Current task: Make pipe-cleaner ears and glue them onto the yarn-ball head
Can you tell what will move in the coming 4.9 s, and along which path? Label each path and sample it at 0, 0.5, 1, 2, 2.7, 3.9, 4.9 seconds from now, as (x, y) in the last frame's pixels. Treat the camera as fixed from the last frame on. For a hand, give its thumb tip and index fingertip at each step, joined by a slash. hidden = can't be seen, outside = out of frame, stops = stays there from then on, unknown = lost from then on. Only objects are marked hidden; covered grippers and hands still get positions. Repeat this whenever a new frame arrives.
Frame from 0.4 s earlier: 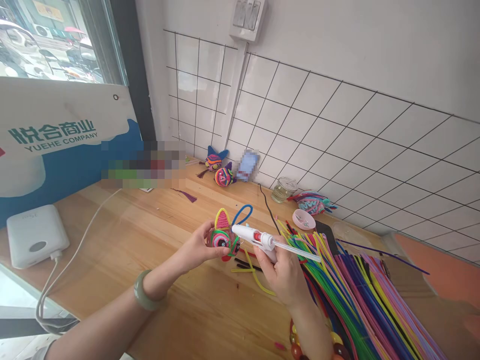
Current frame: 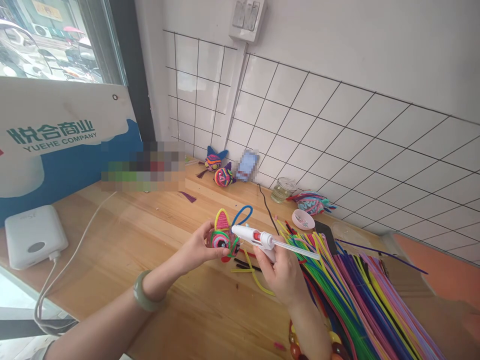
colorful yarn-ball head with ear and blue loop: (223, 241) (223, 241) (223, 240) (224, 242) (233, 261) (237, 283) (237, 280)
white hot glue gun: (256, 238) (256, 238) (257, 236) (291, 226) (261, 237) (258, 234) (258, 234)
left hand: (230, 251)/(228, 228) (231, 251)/(228, 228) (230, 249)/(228, 228) (229, 248)/(227, 229) (233, 269)/(236, 241) (236, 297)/(242, 263) (236, 293)/(242, 260)
right hand: (257, 249)/(261, 241) (257, 249)/(261, 239) (258, 248)/(262, 239) (294, 233)/(287, 232) (264, 243)/(265, 241) (250, 260)/(247, 250) (251, 259)/(247, 249)

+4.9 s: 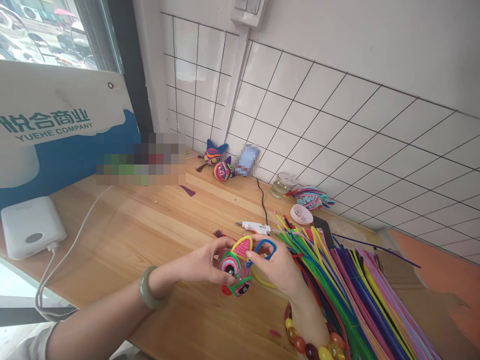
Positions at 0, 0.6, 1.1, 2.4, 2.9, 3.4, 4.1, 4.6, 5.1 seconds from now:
colorful yarn-ball head with ear and blue loop: (235, 272) (236, 272) (236, 272) (236, 271) (236, 271) (235, 271) (236, 271) (235, 271) (233, 255)
left hand: (234, 284)/(240, 253) (235, 283)/(240, 252) (235, 283)/(240, 252) (236, 282)/(241, 252) (236, 282)/(241, 252) (236, 282)/(240, 252) (235, 283)/(240, 252) (235, 284)/(241, 253) (232, 261)/(235, 236)
right hand: (250, 252)/(245, 242) (250, 252)/(246, 244) (250, 252)/(245, 245) (249, 252)/(244, 245) (249, 251)/(244, 245) (249, 251)/(244, 245) (249, 252)/(245, 246) (247, 251)/(244, 243) (263, 236)/(255, 220)

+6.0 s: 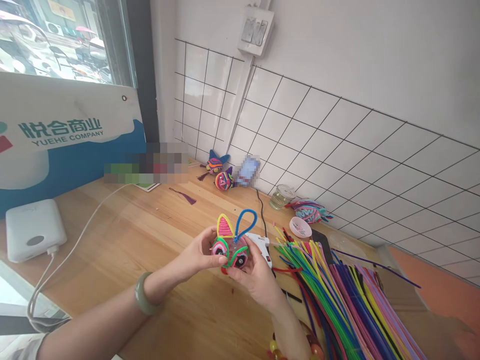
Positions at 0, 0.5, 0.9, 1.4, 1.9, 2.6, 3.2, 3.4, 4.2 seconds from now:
colorful yarn-ball head with ear and blue loop: (229, 252) (230, 255) (225, 245) (214, 232) (210, 226) (195, 213) (206, 226) (209, 226) (210, 221)
left hand: (227, 260)/(230, 233) (227, 256)/(234, 235) (224, 244)/(229, 230) (209, 225)/(219, 220) (212, 224)/(214, 214) (198, 208)/(196, 202) (214, 223)/(212, 213) (216, 226)/(214, 214) (215, 229)/(214, 215)
right hand: (230, 267)/(238, 234) (225, 270)/(239, 233) (230, 263)/(240, 232) (256, 252)/(258, 237) (246, 277)/(246, 271) (233, 288)/(231, 285) (226, 299)/(228, 310) (226, 299)/(230, 314) (230, 301)/(224, 301)

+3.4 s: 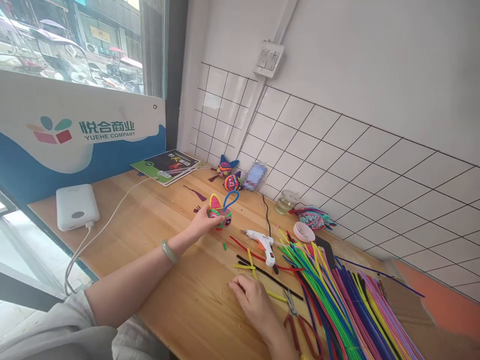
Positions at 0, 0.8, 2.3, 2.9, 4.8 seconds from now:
right hand: (232, 282)/(234, 297) (235, 285)/(229, 285) (231, 283)/(231, 290) (234, 283)/(228, 273) (231, 278)/(231, 285)

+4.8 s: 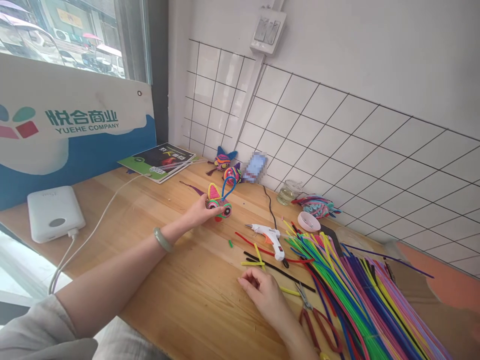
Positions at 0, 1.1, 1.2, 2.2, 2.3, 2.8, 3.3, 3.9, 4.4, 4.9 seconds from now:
colorful yarn-ball head with ear and blue loop: (220, 209) (222, 211) (222, 212) (221, 211) (221, 211) (218, 205) (218, 212) (218, 216) (216, 217) (197, 214)
left hand: (224, 209)/(217, 203) (229, 214)/(224, 201) (229, 213)/(223, 199) (227, 213)/(221, 204) (226, 212)/(221, 204) (224, 206)/(218, 196) (224, 213)/(212, 189) (217, 232)/(221, 193) (202, 229)/(215, 194) (193, 183)/(189, 183)
right hand: (242, 278)/(242, 286) (243, 277)/(238, 275) (243, 278)/(238, 276) (243, 279)/(237, 278) (243, 279)/(237, 278) (241, 282)/(236, 281) (242, 281)/(237, 280) (243, 281)/(237, 279) (244, 278)/(240, 285) (263, 264)/(267, 284)

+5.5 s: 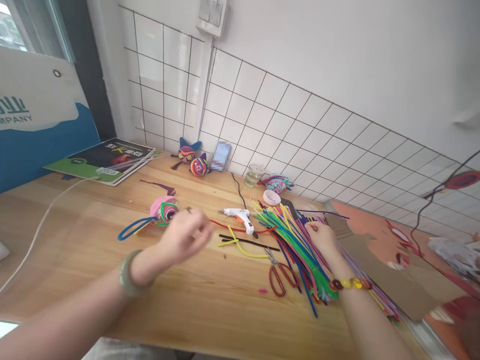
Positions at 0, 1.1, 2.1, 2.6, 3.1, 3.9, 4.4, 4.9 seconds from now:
colorful yarn-ball head with ear and blue loop: (164, 210) (164, 210) (182, 200) (194, 198) (202, 175) (203, 179) (200, 179) (196, 178)
left hand: (211, 220)/(203, 230) (231, 278)/(224, 277) (226, 282)/(220, 279) (226, 273)/(222, 272) (224, 264)/(215, 262) (224, 260)/(217, 260) (193, 200)/(195, 194) (195, 202)/(189, 184)
right hand: (307, 225)/(305, 227) (291, 217)/(294, 214) (176, 201)/(178, 196) (193, 193)/(196, 198) (201, 175)/(203, 175) (202, 179)/(207, 179) (198, 181)/(203, 179) (197, 185)/(200, 182)

